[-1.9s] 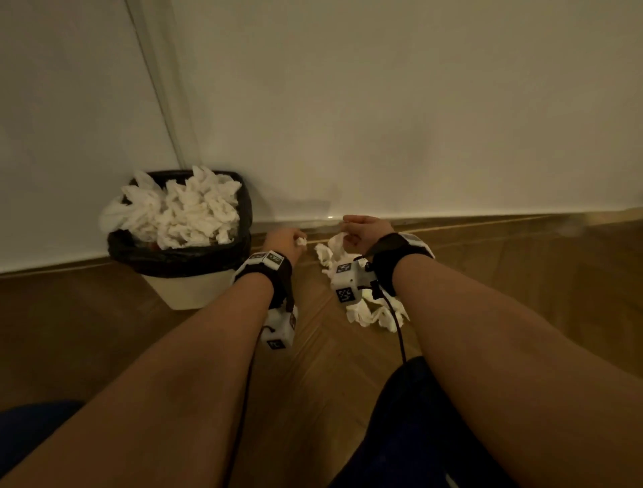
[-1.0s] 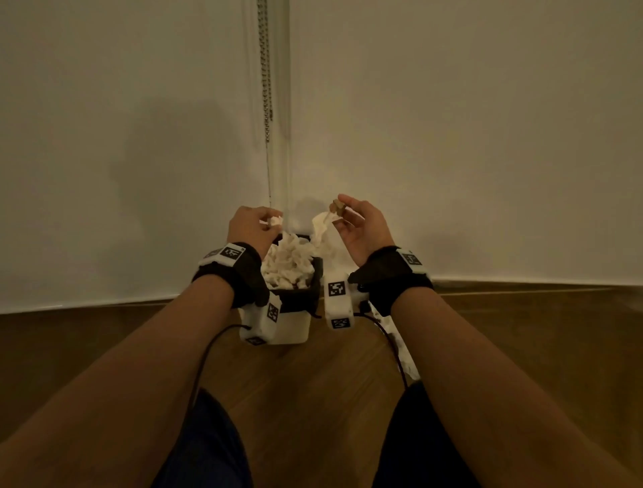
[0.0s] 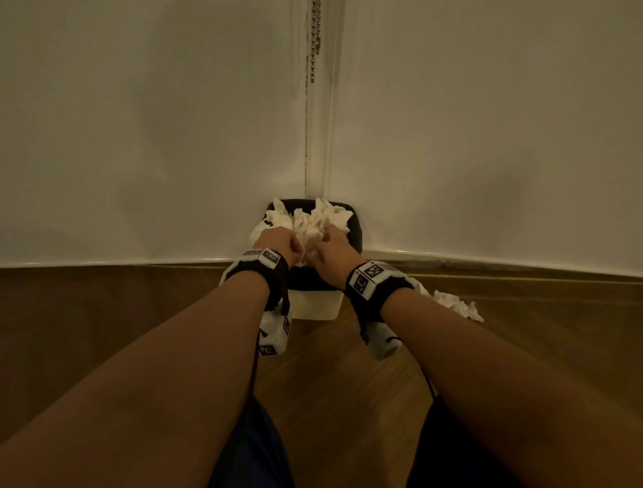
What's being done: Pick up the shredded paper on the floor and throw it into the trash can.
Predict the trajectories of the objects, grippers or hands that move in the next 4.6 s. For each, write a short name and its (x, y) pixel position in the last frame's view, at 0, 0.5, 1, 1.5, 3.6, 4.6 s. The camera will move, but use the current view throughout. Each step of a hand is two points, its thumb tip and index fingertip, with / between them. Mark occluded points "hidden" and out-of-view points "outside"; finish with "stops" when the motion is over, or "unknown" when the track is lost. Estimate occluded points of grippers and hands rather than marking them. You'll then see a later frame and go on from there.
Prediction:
crumpled white paper strip: (466, 352) (466, 352) hidden hidden (450, 353) (354, 235)
crumpled white paper wad: (500, 367) (500, 367) hidden hidden (497, 375) (392, 265)
left hand: (297, 249)/(297, 252) (300, 259)/(297, 257) (307, 235)/(306, 233) (414, 253)/(421, 246) (439, 355)/(444, 344) (332, 230)/(342, 224)
right hand: (316, 250)/(314, 248) (296, 281)/(299, 245) (339, 256)/(331, 234) (482, 311)/(473, 305) (496, 377)/(493, 380) (385, 250)/(386, 250)

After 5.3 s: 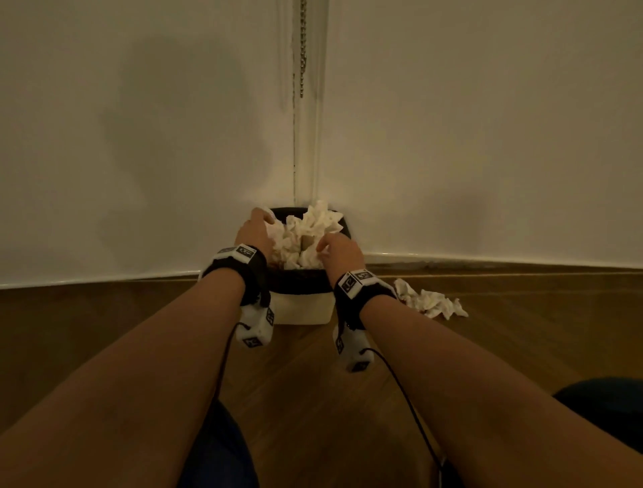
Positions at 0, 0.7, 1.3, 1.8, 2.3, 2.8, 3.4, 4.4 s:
twisted white paper piece: (408, 294) (408, 294) (408, 294) (404, 301) (402, 297) (391, 302) (350, 252) (283, 243)
crumpled white paper clump: (440, 305) (440, 305) (440, 305) (438, 303) (424, 300) hidden hidden (326, 228)
left hand: (269, 234)/(267, 224) (300, 244)/(288, 245) (405, 296)/(411, 288) (404, 299)/(402, 297) (400, 297)/(402, 297) (388, 295)/(397, 284) (357, 242)/(365, 219) (280, 242)/(288, 246)
right hand: (324, 250)/(319, 248) (309, 262)/(302, 252) (439, 305)/(458, 294) (422, 309)/(444, 293) (424, 313)/(421, 307) (419, 312)/(414, 314) (350, 286)/(344, 295) (329, 227)/(327, 225)

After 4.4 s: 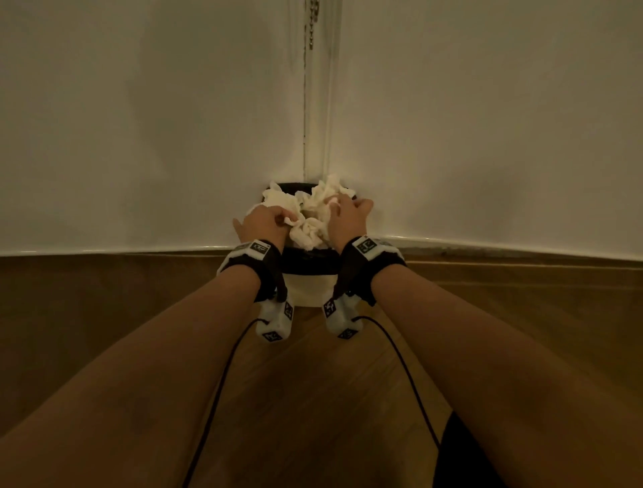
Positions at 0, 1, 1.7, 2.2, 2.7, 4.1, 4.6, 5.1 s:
small crumpled white tissue: hidden (249, 267) (249, 267) (249, 267) (259, 272) (292, 216) hidden hidden
left hand: (286, 217)/(294, 223) (300, 237)/(294, 228) (287, 236)/(288, 229) (226, 263)/(232, 262) (258, 279)/(263, 262) (290, 227)/(293, 226) (294, 260)/(287, 253) (309, 247)/(297, 236)
right hand: (339, 203)/(337, 201) (327, 231)/(329, 238) (323, 244)/(325, 242) (232, 311)/(236, 304) (245, 320)/(250, 305) (351, 268)/(348, 250) (343, 256)/(340, 249) (344, 254)/(345, 245)

